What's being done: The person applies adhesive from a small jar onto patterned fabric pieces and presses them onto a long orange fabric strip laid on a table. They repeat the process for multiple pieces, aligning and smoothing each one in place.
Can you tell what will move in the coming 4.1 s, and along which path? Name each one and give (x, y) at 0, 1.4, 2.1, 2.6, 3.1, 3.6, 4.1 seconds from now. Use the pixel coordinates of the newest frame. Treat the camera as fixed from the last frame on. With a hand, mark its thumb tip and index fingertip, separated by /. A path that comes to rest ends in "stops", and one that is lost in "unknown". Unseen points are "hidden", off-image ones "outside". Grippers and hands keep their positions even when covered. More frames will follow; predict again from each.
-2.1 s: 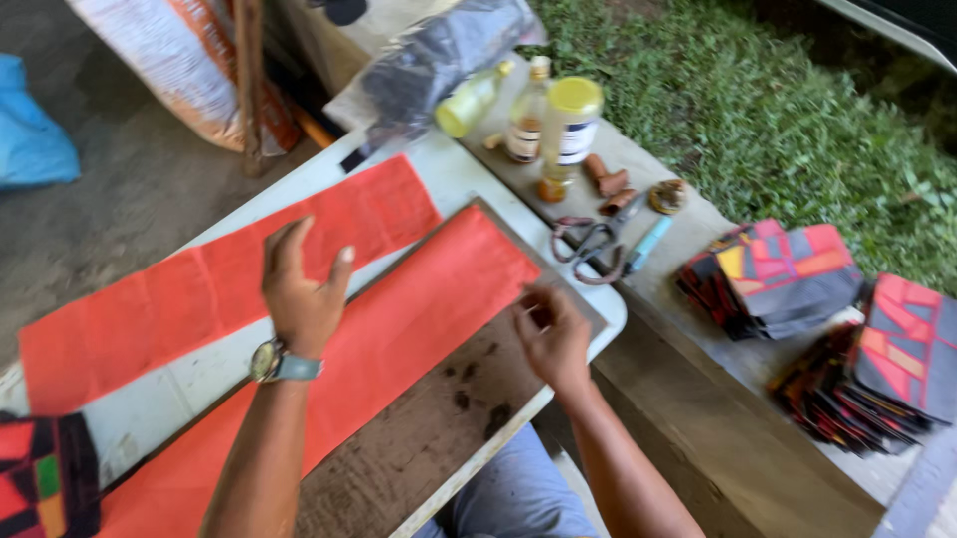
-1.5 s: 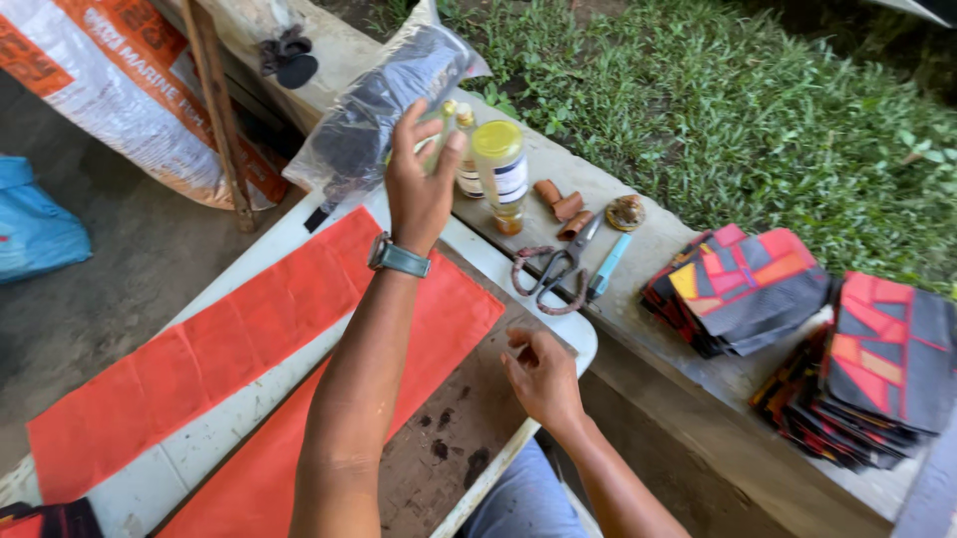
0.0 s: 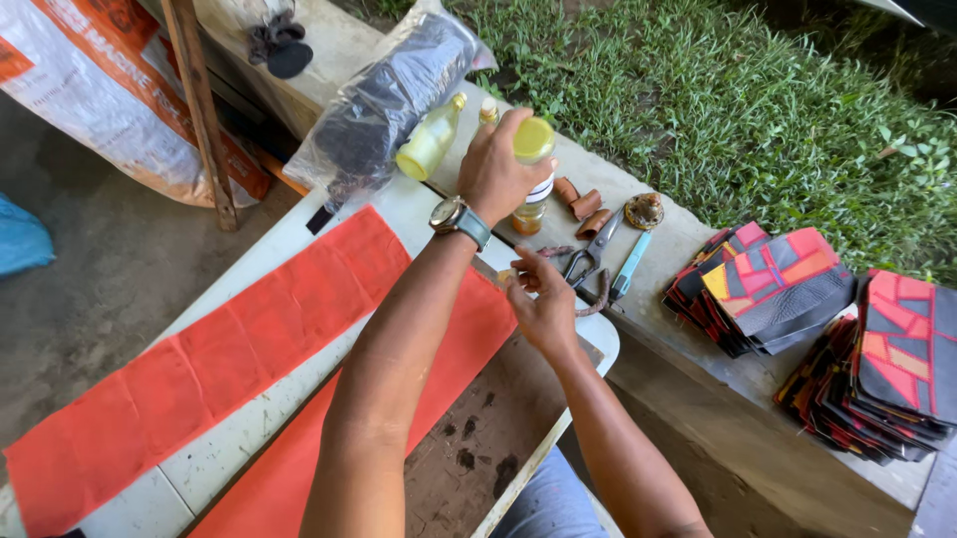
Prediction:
yellowish glass bottle with white label: (532, 164) (462, 142) (516, 194) (440, 134) (421, 154) (361, 177) (431, 187)
small cream bottle stopper: (505, 278) (567, 170) (586, 221) (542, 179) (525, 190) hidden hidden
left hand: (556, 160)/(531, 102) (420, 128)/(403, 96) (518, 202)/(517, 146) (373, 115)/(366, 77) (372, 139)/(356, 102) (357, 184)/(304, 157) (437, 198)/(399, 198)
right hand: (509, 279)/(519, 251) (574, 178)/(575, 167) (594, 228)/(598, 216) (554, 193)/(554, 176) (530, 198)/(532, 184) (544, 245)/(559, 202) (579, 265)/(595, 233)

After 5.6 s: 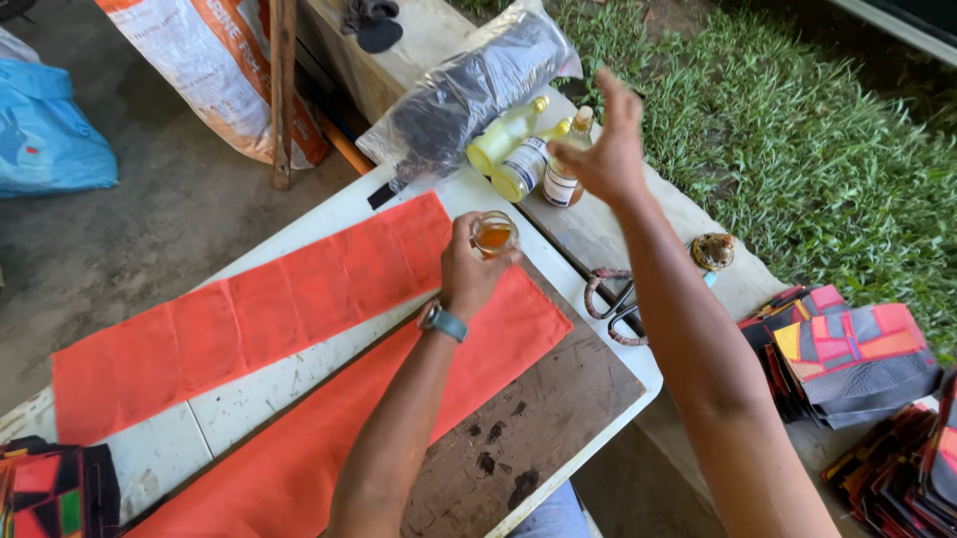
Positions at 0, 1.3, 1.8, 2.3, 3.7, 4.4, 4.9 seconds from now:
clear glass bottle of amber adhesive: (565, 167) outside (440, 474) (476, 383) (488, 378) (488, 361) (481, 352)
small glass adhesive jar: (493, 236) (555, 405) stops
glue-stained bottle stopper: (585, 114) (505, 525) (699, 359) (613, 371) (633, 396) (640, 409) (653, 418)
left hand: (518, 249)/(481, 214) outside/(494, 474) (418, 471)/(438, 423) (535, 409)/(546, 374) (544, 419)/(557, 375) (540, 426)/(544, 379) (535, 419)/(540, 374)
right hand: (554, 146)/(603, 76) (502, 516)/(505, 464) (728, 333)/(696, 364) (623, 376)/(620, 360) (646, 404)/(654, 376) (655, 415)/(665, 386) (671, 428)/(681, 399)

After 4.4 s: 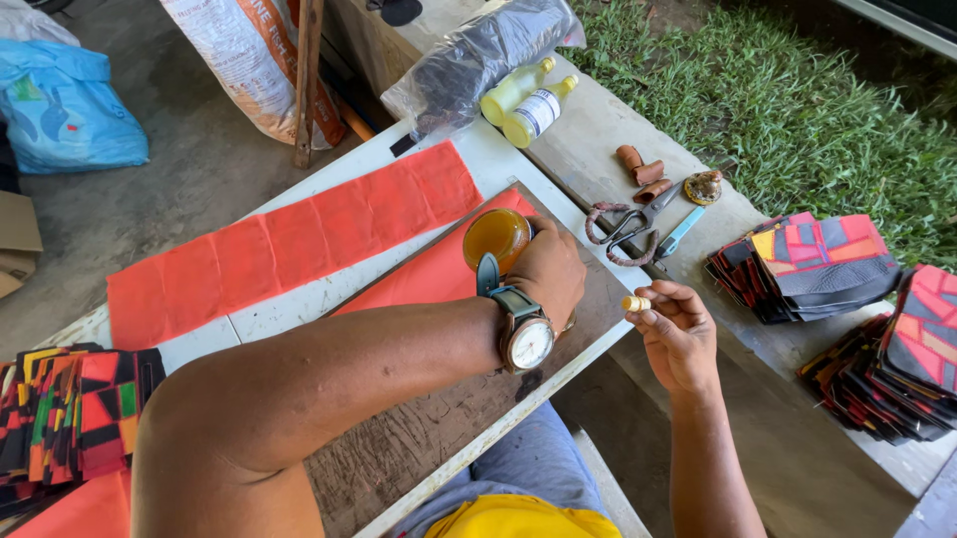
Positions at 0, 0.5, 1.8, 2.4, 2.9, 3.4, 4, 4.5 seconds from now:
clear glass bottle of amber adhesive: (504, 247) (499, 239) (496, 236) (487, 239) (485, 232) stops
glue-stained bottle stopper: (637, 303) (648, 305) (658, 319) (661, 321) (659, 319) (662, 321) (657, 314) (652, 307)
left hand: (549, 307)/(552, 272) (544, 301)/(548, 268) (550, 304)/(552, 267) (542, 294)/(542, 260) (537, 295)/(542, 258) (538, 282)/(546, 255) (536, 272)/(548, 244) (547, 274)/(558, 246)
right hand: (651, 313)/(659, 287) (664, 318)/(673, 292) (672, 338)/(690, 309) (674, 341)/(692, 311) (672, 337)/(693, 309) (672, 343)/(692, 315) (667, 333)/(688, 303) (661, 325)/(680, 295)

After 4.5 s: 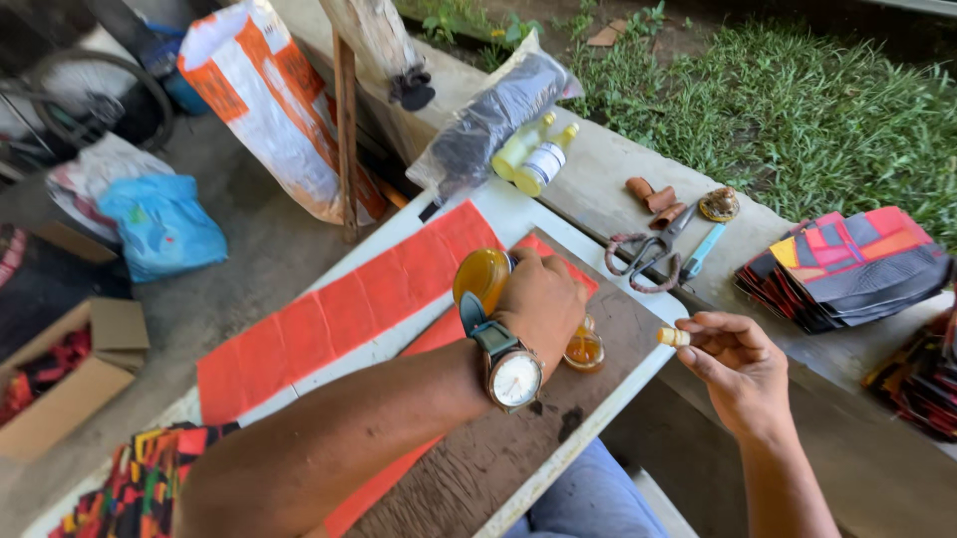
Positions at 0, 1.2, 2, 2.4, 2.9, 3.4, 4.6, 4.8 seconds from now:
left hand: (555, 317)/(563, 288) (562, 316)/(566, 286) (574, 332)/(567, 293) (559, 333)/(566, 294) stops

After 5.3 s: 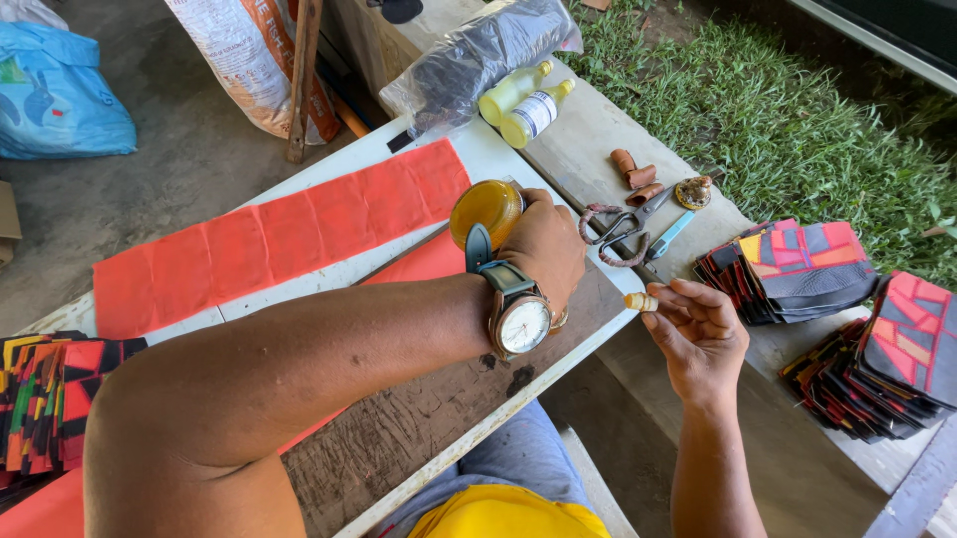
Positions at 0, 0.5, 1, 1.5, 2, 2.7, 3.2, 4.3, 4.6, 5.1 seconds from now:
clear glass bottle of amber adhesive: (492, 221) (491, 218) (493, 221) (493, 218) (495, 218) (492, 211) (489, 200) (513, 212) (488, 205) (488, 225)
left hand: (546, 291)/(549, 257) (539, 290)/(546, 255) (541, 280)/(550, 253) (543, 280)/(552, 255) (543, 276)/(552, 251) (546, 275)/(552, 244) (537, 272)/(551, 238) (542, 261)/(538, 234) (546, 272)/(540, 243) (539, 268)/(549, 237)

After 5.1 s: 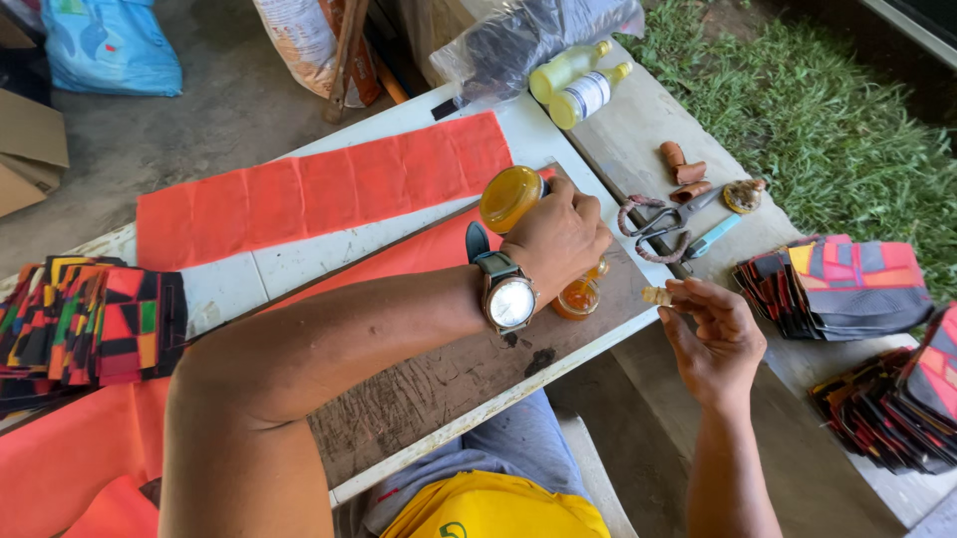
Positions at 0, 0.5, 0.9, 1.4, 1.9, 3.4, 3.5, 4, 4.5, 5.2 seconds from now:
clear glass bottle of amber adhesive: (519, 206) (526, 207) (513, 210) (505, 215) (504, 220) (529, 246) (529, 243) (529, 201) (571, 148) (625, 118)
glue-stained bottle stopper: (658, 296) (650, 277) (654, 281) (652, 280) (654, 283) (608, 263) (607, 259) (633, 224) (640, 106) (653, 68)
left hand: (568, 255)/(581, 224) (568, 258)/(578, 239) (553, 250)/(569, 233) (546, 251)/(565, 234) (549, 259)/(567, 241) (506, 252)/(549, 218) (512, 254)/(550, 219) (522, 211)/(565, 173) (571, 213)/(538, 101) (400, 400)/(370, 378)
right hand: (668, 316)/(693, 287) (660, 292)/(680, 278) (665, 298)/(683, 274) (660, 298)/(675, 274) (656, 294)/(665, 280) (605, 278)/(610, 258) (604, 271)/(611, 253) (626, 248)/(644, 209) (616, 130)/(640, 86) (628, 94)/(655, 56)

